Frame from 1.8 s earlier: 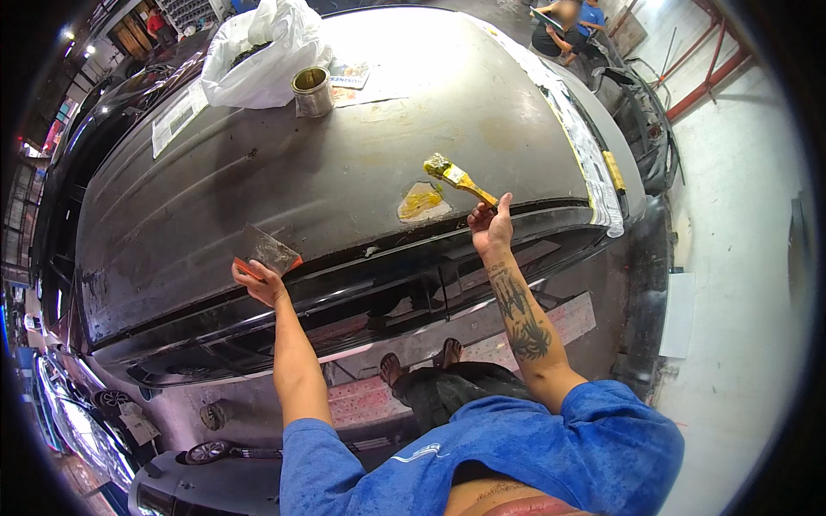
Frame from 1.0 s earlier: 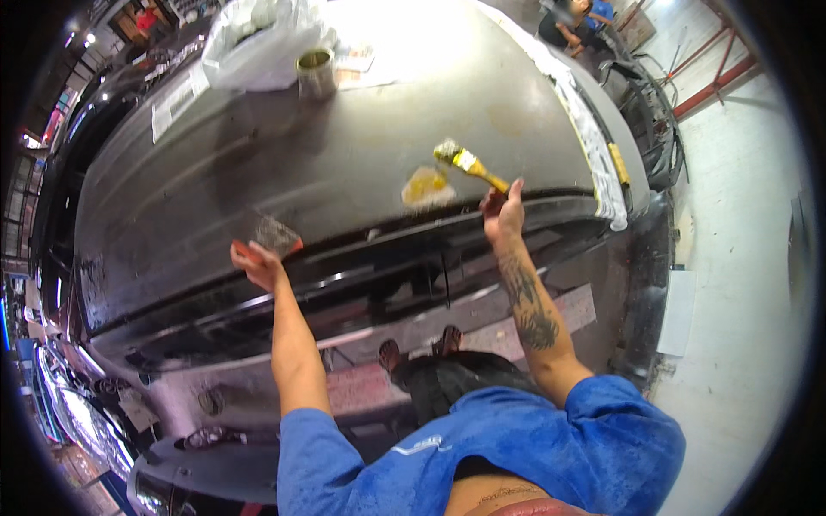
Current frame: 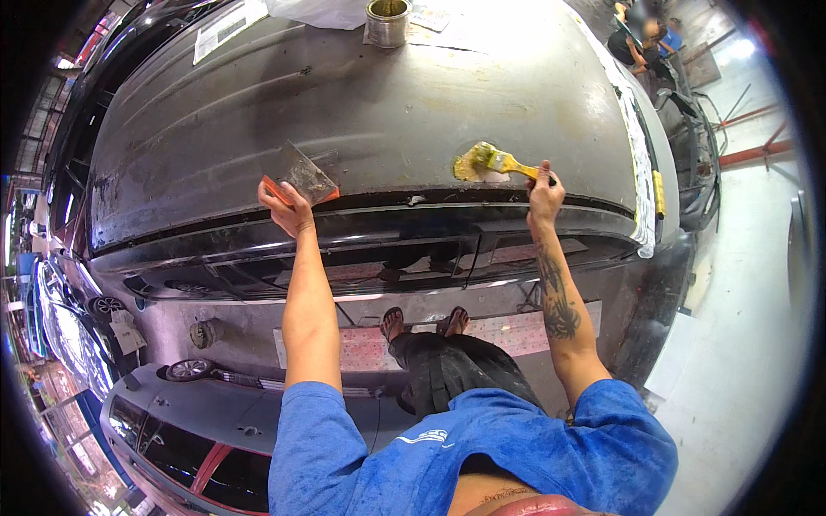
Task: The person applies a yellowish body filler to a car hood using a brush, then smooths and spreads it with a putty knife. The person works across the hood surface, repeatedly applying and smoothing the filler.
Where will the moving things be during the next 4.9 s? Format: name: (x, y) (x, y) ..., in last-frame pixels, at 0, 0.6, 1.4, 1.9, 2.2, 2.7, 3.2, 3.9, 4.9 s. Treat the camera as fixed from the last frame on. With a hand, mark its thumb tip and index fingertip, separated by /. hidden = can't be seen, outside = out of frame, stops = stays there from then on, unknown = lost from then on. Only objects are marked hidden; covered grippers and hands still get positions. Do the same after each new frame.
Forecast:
yellow paintbrush: (506, 163) (512, 168) (526, 168) (541, 179) (526, 179) (496, 157) (490, 168) (533, 160) (547, 157)
right hand: (546, 161)/(533, 173) (554, 164)/(540, 177) (567, 159)/(555, 176) (579, 175)/(566, 187) (569, 174)/(558, 187) (539, 149)/(526, 164) (531, 156)/(518, 172) (569, 151)/(558, 168) (591, 186)/(568, 185)

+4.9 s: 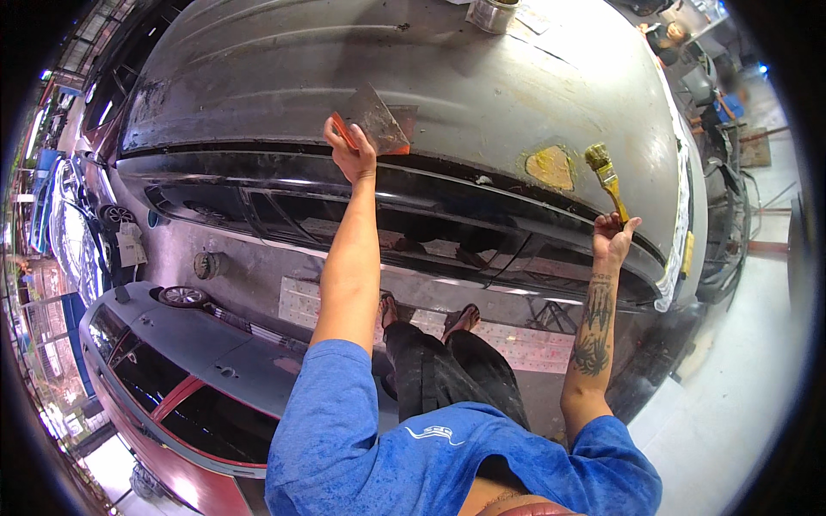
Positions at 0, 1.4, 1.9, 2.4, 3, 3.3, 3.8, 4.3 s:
yellow paintbrush: (609, 181) (615, 152) (551, 122) (495, 128) (499, 115) (505, 129) (536, 136) (552, 137)
metal putty knives with orange grips: (374, 124) (335, 330) (328, 362) (329, 379) (326, 379) (332, 374) stops
left hand: (355, 124)/(332, 119) (311, 340)/(308, 330) (305, 368)/(304, 359) (306, 385)/(305, 376) (305, 384)/(303, 376) (310, 380)/(310, 371) stops
right hand: (642, 220)/(621, 213) (651, 190)/(628, 177) (599, 93)/(587, 103) (510, 83)/(511, 95) (509, 72)/(513, 82) (520, 85)/(519, 90) (557, 98)/(555, 105) (574, 98)/(568, 103)

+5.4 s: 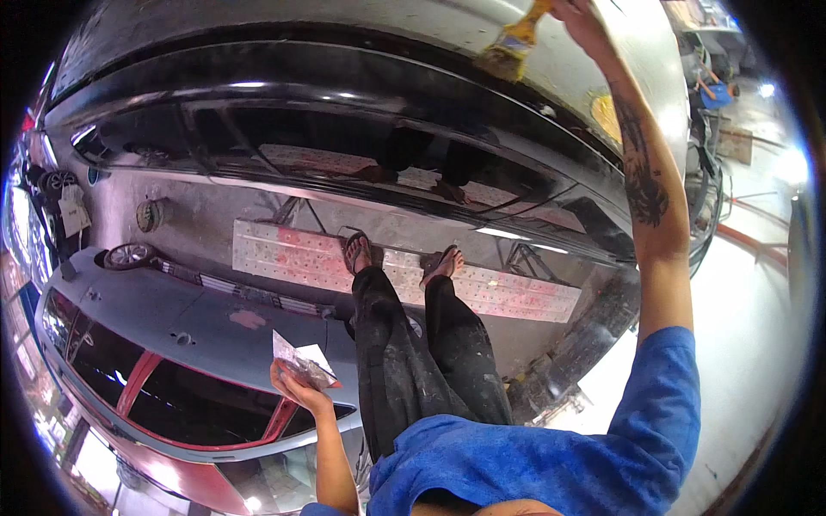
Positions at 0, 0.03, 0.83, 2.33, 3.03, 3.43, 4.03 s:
yellow paintbrush: (519, 36) (521, 29) outside outside outside outside outside
metal putty knives with orange grips: (302, 362) (301, 364) (283, 362) (276, 369) (280, 365) stops
left hand: (281, 376)/(277, 362) (279, 376)/(275, 363) (262, 375)/(258, 361) (257, 383)/(254, 373) (263, 381)/(261, 371) (265, 384)/(265, 374) (270, 380)/(267, 371)

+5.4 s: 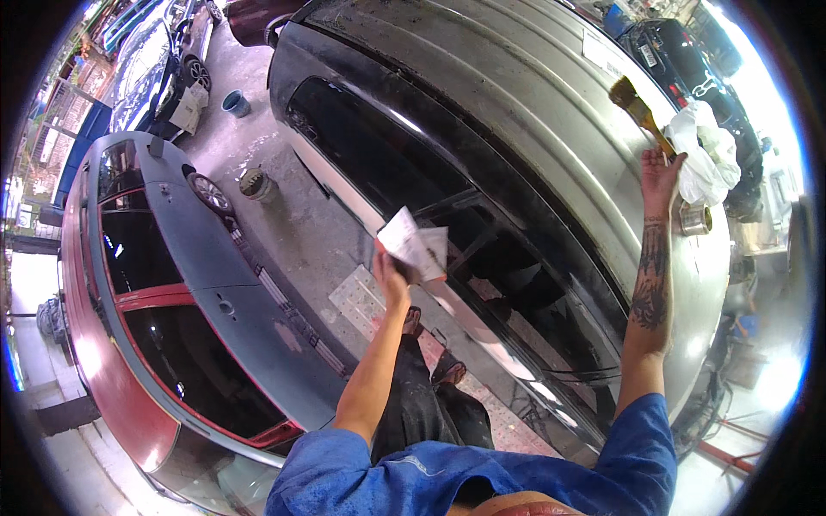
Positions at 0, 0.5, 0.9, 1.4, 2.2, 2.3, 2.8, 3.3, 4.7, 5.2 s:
yellow paintbrush: (643, 115) (544, 52) (520, 59) (477, 68) (464, 69) (464, 59) (445, 47) (424, 35) (471, 63) (478, 85)
metal putty knives with orange grips: (414, 246) (526, 166) (555, 183) (555, 188) stops
left hand: (383, 254)/(390, 246) (503, 150)/(502, 148) (536, 166)/(535, 165) (542, 175)/(538, 172) (548, 182)/(544, 180) (548, 181)/(545, 179) (551, 183)/(547, 181) (551, 182)/(546, 182) (546, 178)/(541, 177) (543, 177)/(539, 175)
right hand: (684, 156)/(664, 142) (601, 60)/(572, 56) (544, 44)/(540, 51) (503, 48)/(496, 50) (477, 37)/(472, 41) (475, 29)/(471, 33) (459, 17)/(454, 22) (441, 7)/(442, 13) (490, 31)/(484, 35) (493, 58)/(489, 60)

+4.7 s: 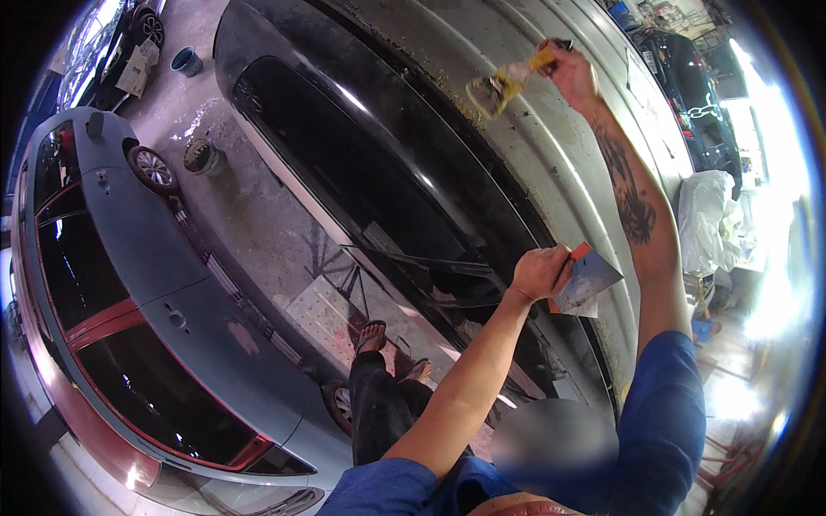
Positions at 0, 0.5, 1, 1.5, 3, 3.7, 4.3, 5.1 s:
yellow paintbrush: (511, 77) (513, 111) (514, 105) (526, 97) (526, 131) (547, 167) (574, 179) (629, 380)
metal putty knives with orange grips: (583, 280) (577, 274) (577, 273) (580, 274) (582, 276) (581, 276) (577, 277) (548, 245)
left hand: (571, 260)/(566, 256) (566, 256)/(561, 250) (565, 256)/(559, 251) (566, 258)/(562, 249) (567, 257)/(562, 251) (564, 255)/(559, 250) (560, 253)/(555, 248) (548, 227)/(541, 217)
right hand: (553, 43)/(541, 44) (544, 81)/(538, 80) (550, 74)/(545, 76) (572, 68)/(561, 66) (554, 96)/(546, 97) (577, 138)/(569, 137) (616, 153)/(606, 151) (626, 409)/(627, 405)

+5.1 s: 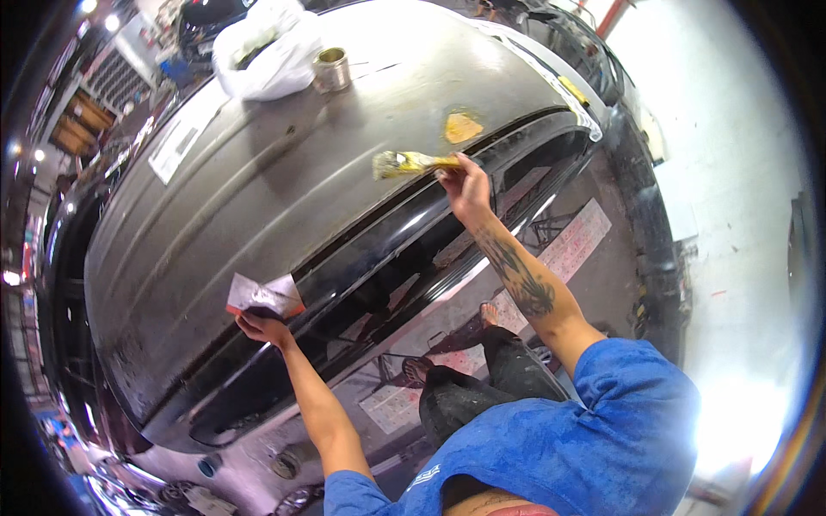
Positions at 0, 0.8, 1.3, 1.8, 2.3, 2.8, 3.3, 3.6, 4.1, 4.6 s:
yellow paintbrush: (413, 163) (586, 177) (644, 211) (650, 196) (632, 179) (617, 153) (635, 163) (639, 177) (639, 184) (654, 186)
metal putty knives with orange grips: (265, 297) (411, 281) (434, 286) (450, 261) (470, 272) (458, 326) (445, 295) (441, 283) (423, 283) (441, 258)
left hand: (242, 313)/(244, 306) (396, 283)/(392, 276) (420, 292)/(423, 289) (441, 265)/(438, 262) (461, 278)/(458, 275) (455, 334)/(453, 325) (439, 302)/(441, 297) (434, 293)/(440, 289) (416, 289)/(418, 281) (433, 263)/(432, 256)
right hand: (460, 154)/(453, 154) (610, 194)/(606, 192) (658, 232)/(656, 231) (664, 217)/(660, 215) (645, 195)/(642, 192) (634, 170)/(629, 168) (651, 181)/(647, 179) (653, 195)/(651, 193) (652, 203)/(649, 201) (664, 207)/(661, 204)

